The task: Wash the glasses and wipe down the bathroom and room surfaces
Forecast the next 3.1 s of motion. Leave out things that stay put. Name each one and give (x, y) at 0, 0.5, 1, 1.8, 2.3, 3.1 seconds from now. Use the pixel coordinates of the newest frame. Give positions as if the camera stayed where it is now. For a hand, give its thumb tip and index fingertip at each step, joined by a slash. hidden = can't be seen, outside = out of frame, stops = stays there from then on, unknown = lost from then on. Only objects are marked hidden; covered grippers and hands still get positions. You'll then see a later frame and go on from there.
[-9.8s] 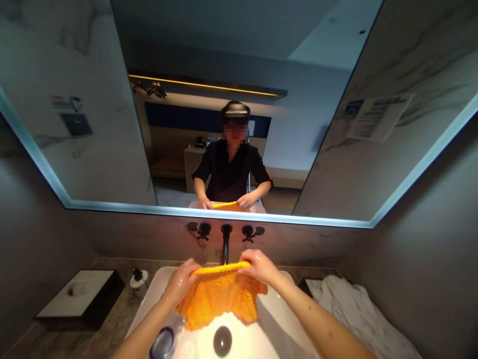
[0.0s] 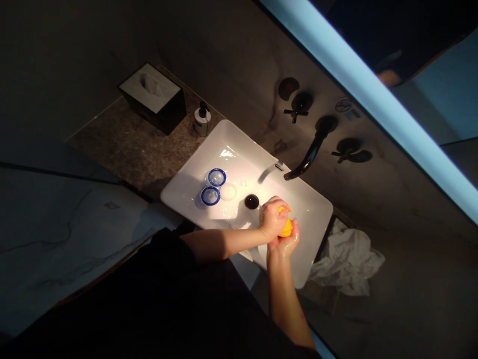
orange cloth: (285, 223) (300, 240) (292, 249) (278, 237) (278, 245) (322, 295)
right hand: (292, 220)/(283, 219) (284, 232)/(280, 230) (279, 241)/(282, 237) unknown

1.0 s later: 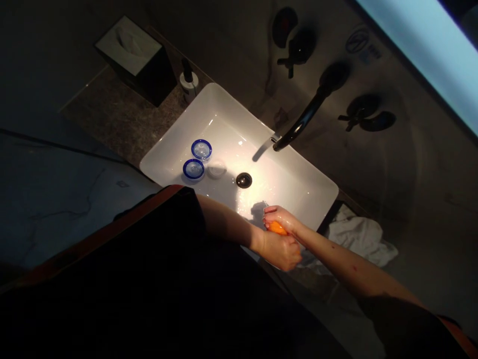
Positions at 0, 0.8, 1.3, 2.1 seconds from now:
orange cloth: (278, 229) (264, 217) (261, 224) (309, 280)
left hand: (291, 257)/(279, 263) (273, 244)/(270, 250) (271, 212)/(264, 219) (312, 280)/(308, 257)

